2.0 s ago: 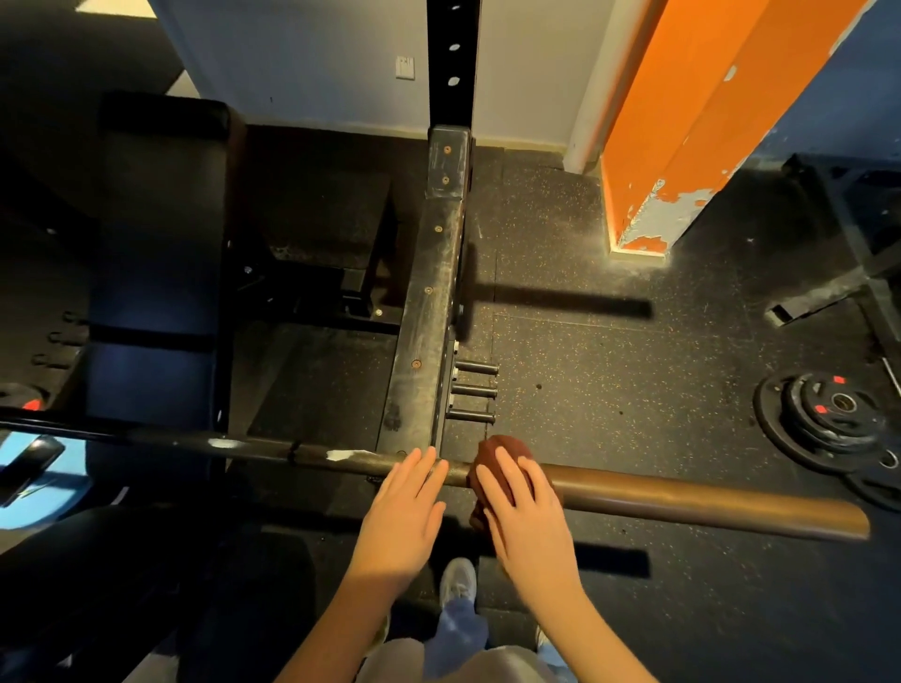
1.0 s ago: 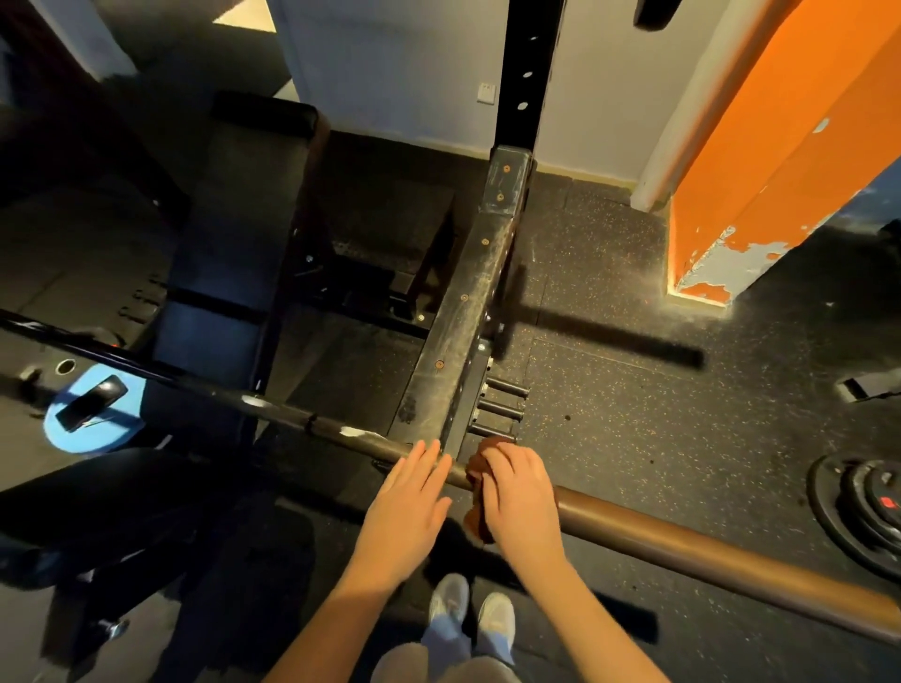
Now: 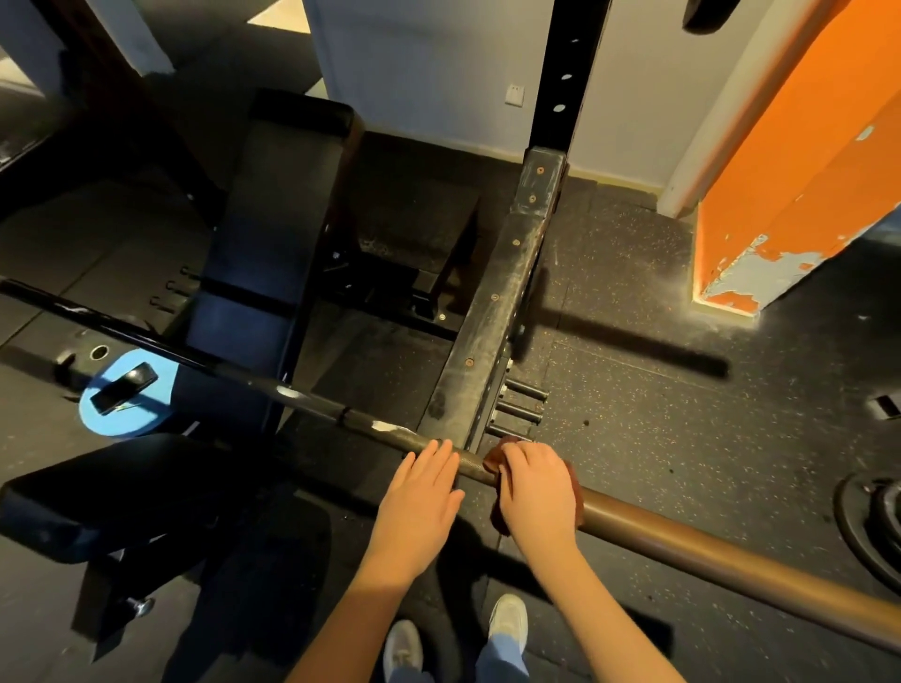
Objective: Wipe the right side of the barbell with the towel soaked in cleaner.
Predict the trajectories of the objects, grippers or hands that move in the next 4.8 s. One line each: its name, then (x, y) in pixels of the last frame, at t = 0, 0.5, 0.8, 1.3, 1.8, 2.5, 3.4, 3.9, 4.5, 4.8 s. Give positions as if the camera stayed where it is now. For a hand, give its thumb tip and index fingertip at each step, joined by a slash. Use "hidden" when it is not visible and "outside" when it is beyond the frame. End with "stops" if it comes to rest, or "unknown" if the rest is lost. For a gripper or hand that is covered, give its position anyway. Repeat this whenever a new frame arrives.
brown towel: (507, 470) (482, 474) (422, 436) (409, 443) (425, 445) (383, 430) (373, 438) (389, 438) (434, 465) (382, 425)
left hand: (463, 482)/(462, 438) (375, 445)/(373, 403) (357, 449)/(354, 402) (346, 473)/(349, 425) (342, 443)/(349, 394) (337, 439)/(354, 395) stops
right hand: (501, 483)/(504, 463) (483, 501)/(483, 460) (420, 464)/(419, 432) (417, 472)/(410, 440) (430, 475)/(425, 441) (380, 435)/(387, 415) (382, 401)/(390, 403) (393, 446)/(400, 429) (386, 434)/(391, 421) (377, 421)/(381, 412)

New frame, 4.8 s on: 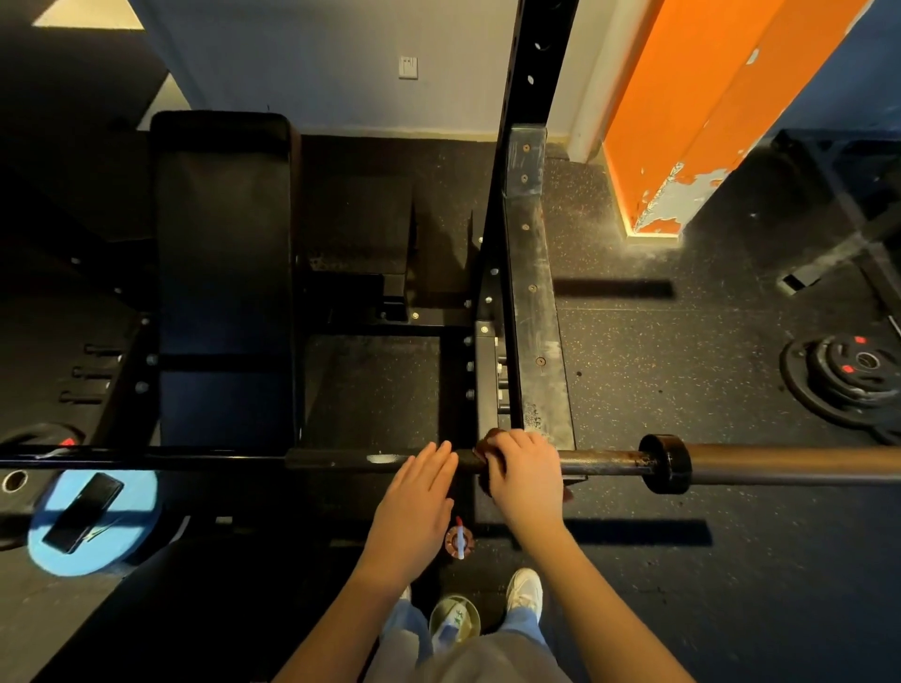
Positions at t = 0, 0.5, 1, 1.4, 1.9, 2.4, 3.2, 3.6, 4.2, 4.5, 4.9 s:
brown towel: (493, 456) (493, 453) (483, 477) (495, 468) (509, 468) (528, 468) (511, 472) (480, 476) (505, 474) (493, 469) (502, 471)
right hand: (486, 454)/(485, 443) (485, 478)/(487, 455) (485, 437)/(488, 440) (497, 476)/(498, 456) (512, 472)/(513, 450) (527, 504)/(532, 468) (517, 453)/(515, 438) (486, 449)/(488, 437) (522, 465)/(523, 444) (502, 466)/(501, 444) (517, 474)/(514, 445)

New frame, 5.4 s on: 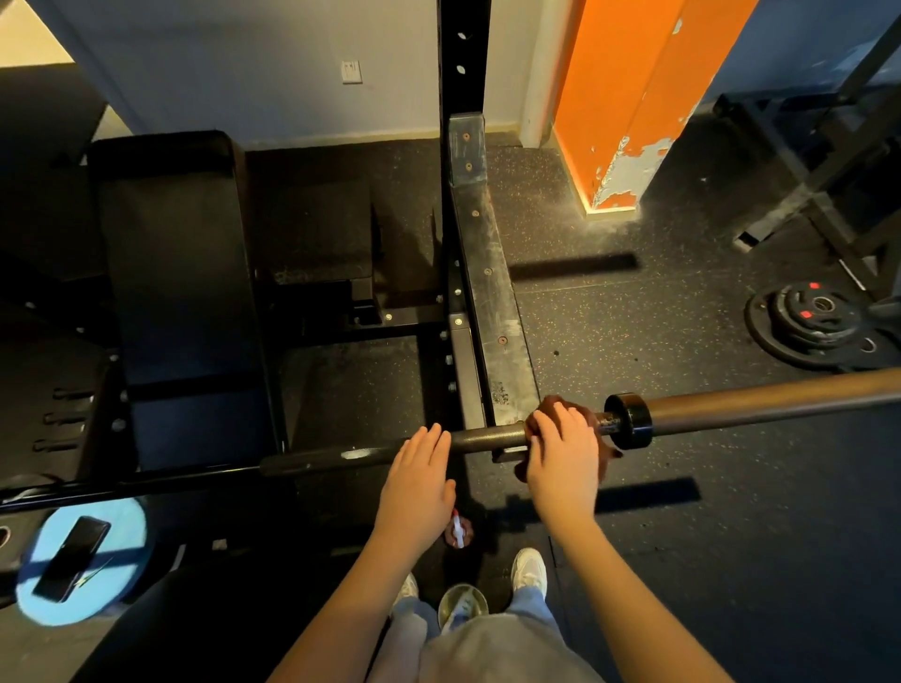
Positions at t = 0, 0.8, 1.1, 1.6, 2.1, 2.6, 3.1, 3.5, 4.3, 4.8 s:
brown towel: (552, 420) (543, 435) (545, 430) (567, 433) (553, 408) (538, 401) (550, 393) (563, 383) (503, 403) (517, 388)
steel barbell: (462, 442) (462, 442) (462, 442) (464, 442) (464, 434) (465, 426) (470, 415) stops
left hand: (453, 466)/(446, 414) (457, 464)/(447, 418) (458, 472)/(448, 422) (458, 481)/(444, 424) (462, 450)/(442, 399) (466, 431)/(438, 384) (463, 407)/(437, 370) (462, 403)/(438, 366) (458, 402)/(439, 365) (457, 394)/(439, 361)
right hand: (535, 446)/(536, 419) (550, 449)/(549, 417) (546, 452)/(547, 421) (576, 444)/(576, 414) (544, 449)/(537, 410) (549, 436)/(537, 399) (554, 417)/(551, 387) (551, 415)/(552, 387) (502, 411)/(491, 375) (526, 400)/(517, 376)

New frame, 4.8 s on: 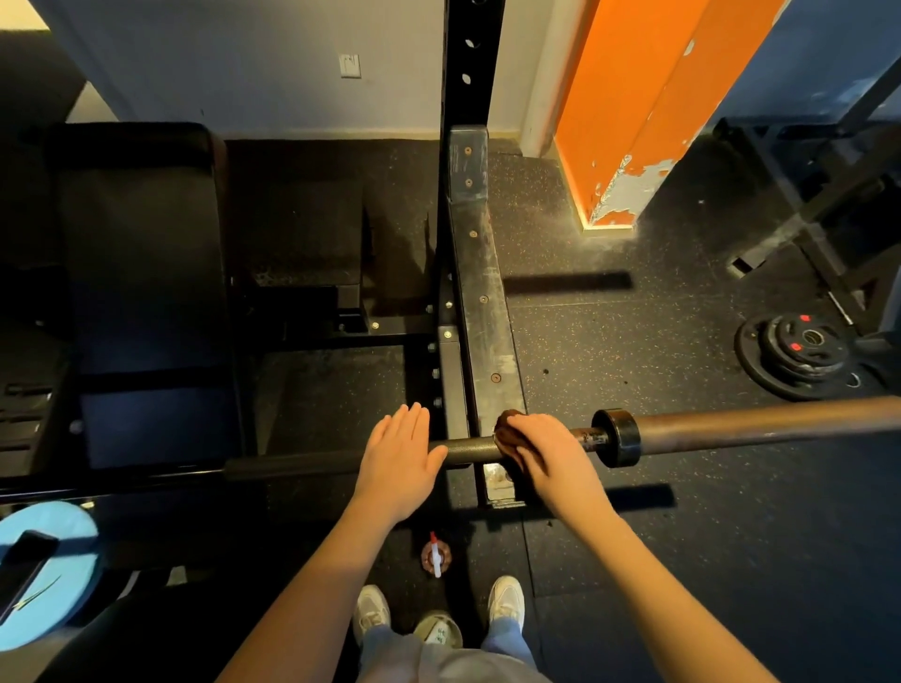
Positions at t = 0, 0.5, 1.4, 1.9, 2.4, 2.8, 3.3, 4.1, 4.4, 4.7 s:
brown towel: (510, 434) (494, 432) (470, 425) (446, 436) (440, 433) (457, 432) (470, 449) (492, 439) (472, 435) (479, 427)
steel barbell: (459, 452) (447, 451) (438, 444) (425, 445) (420, 447) (419, 446) (434, 438) (443, 424) stops
left hand: (444, 437)/(426, 396) (425, 445)/(408, 402) (422, 430)/(412, 388) (417, 440)/(405, 397) (416, 462)/(403, 423) (421, 440)/(405, 395) (420, 427)/(404, 388) (431, 419)/(412, 381) (428, 409)/(413, 375) (428, 407)/(415, 373)
right hand: (519, 448)/(509, 420) (497, 454)/(487, 423) (458, 461)/(456, 424) (449, 441)/(448, 421) (438, 451)/(439, 434) (449, 470)/(450, 437) (486, 451)/(490, 420) (509, 436)/(508, 407) (478, 435)/(476, 407) (484, 436)/(483, 405)

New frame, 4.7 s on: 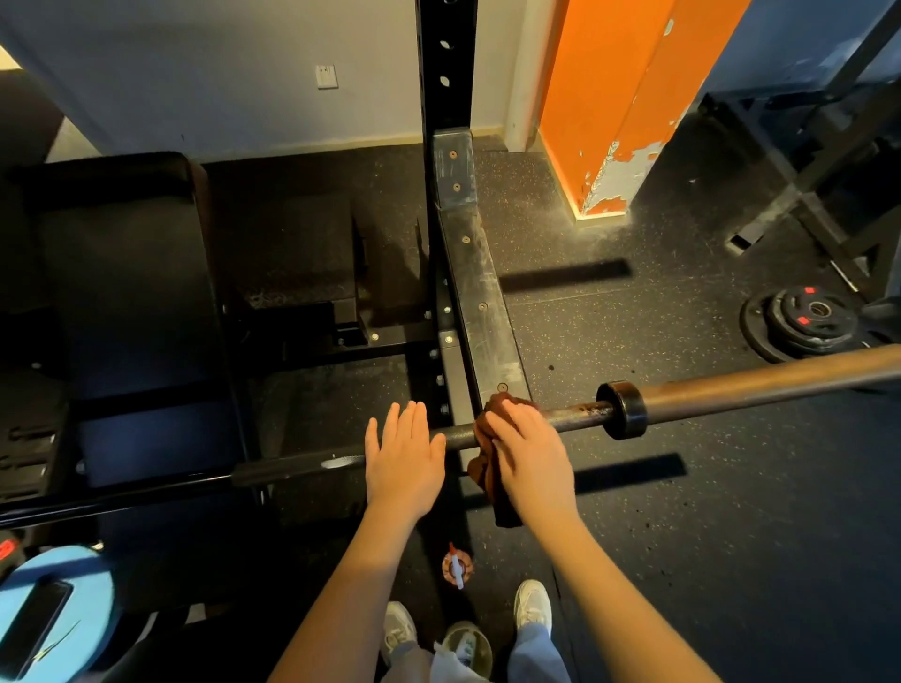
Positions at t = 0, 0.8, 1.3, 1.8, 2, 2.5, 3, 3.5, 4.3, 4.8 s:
brown towel: (490, 442) (529, 425) (521, 429) (488, 419) (475, 416) (429, 419) (419, 416) (385, 428) (362, 426) (364, 427)
steel barbell: (450, 438) (454, 434) (452, 433) (435, 439) (414, 442) (378, 444) (357, 447) (341, 452) (322, 452) (314, 454)
left hand: (435, 426)/(418, 391) (437, 420)/(420, 389) (434, 417)/(421, 386) (424, 423)/(416, 386) (384, 438)/(377, 400) (316, 455)/(301, 413) (300, 459)/(273, 414) (298, 466)/(266, 425) (291, 453)/(272, 416) (294, 471)/(274, 444)
right hand: (496, 451)/(492, 419) (535, 445)/(534, 410) (527, 429)/(529, 404) (458, 465)/(458, 420) (468, 452)/(465, 413) (428, 451)/(424, 417) (422, 467)/(417, 422) (374, 475)/(372, 430) (369, 467)/(360, 432) (366, 487)/(350, 444)

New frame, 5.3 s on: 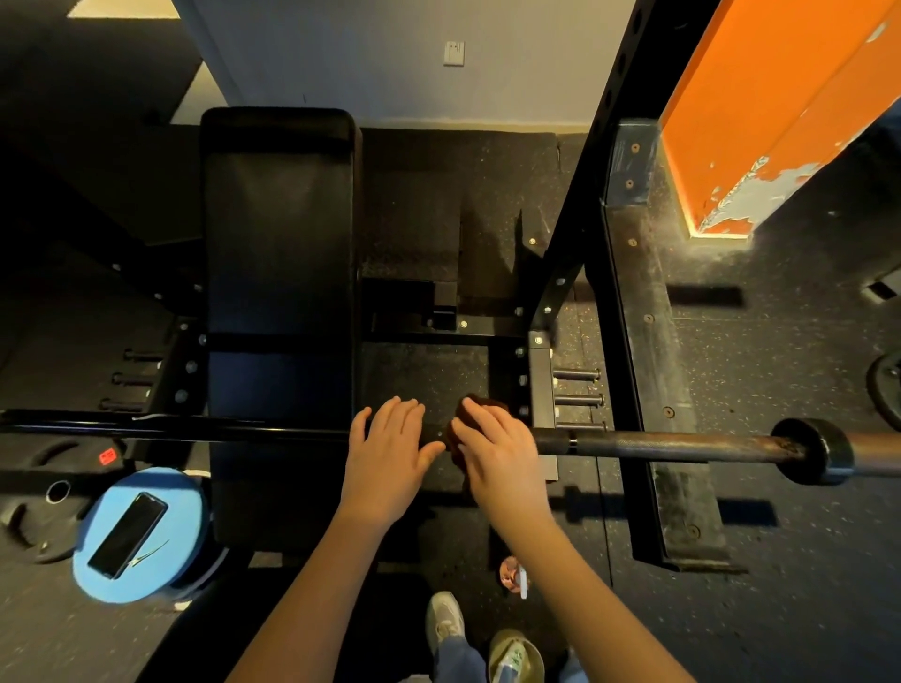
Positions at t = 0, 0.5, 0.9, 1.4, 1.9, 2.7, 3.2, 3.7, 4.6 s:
brown towel: (467, 420) (493, 424) (478, 425) (444, 433) (464, 429) (521, 432) (477, 441) (490, 444) (537, 447)
left hand: (441, 435)/(423, 395) (418, 429)/(412, 386) (416, 437)/(411, 393) (415, 448)/(411, 414) (414, 455)/(406, 421) (427, 437)/(414, 398) (430, 448)/(415, 414) stops
right hand: (465, 459)/(457, 427) (492, 464)/(487, 429) (474, 482)/(467, 438) (442, 436)/(443, 423) (462, 454)/(461, 433) (525, 451)/(527, 425) (479, 426)/(481, 418) (486, 467)/(485, 442) (487, 446)/(491, 424)

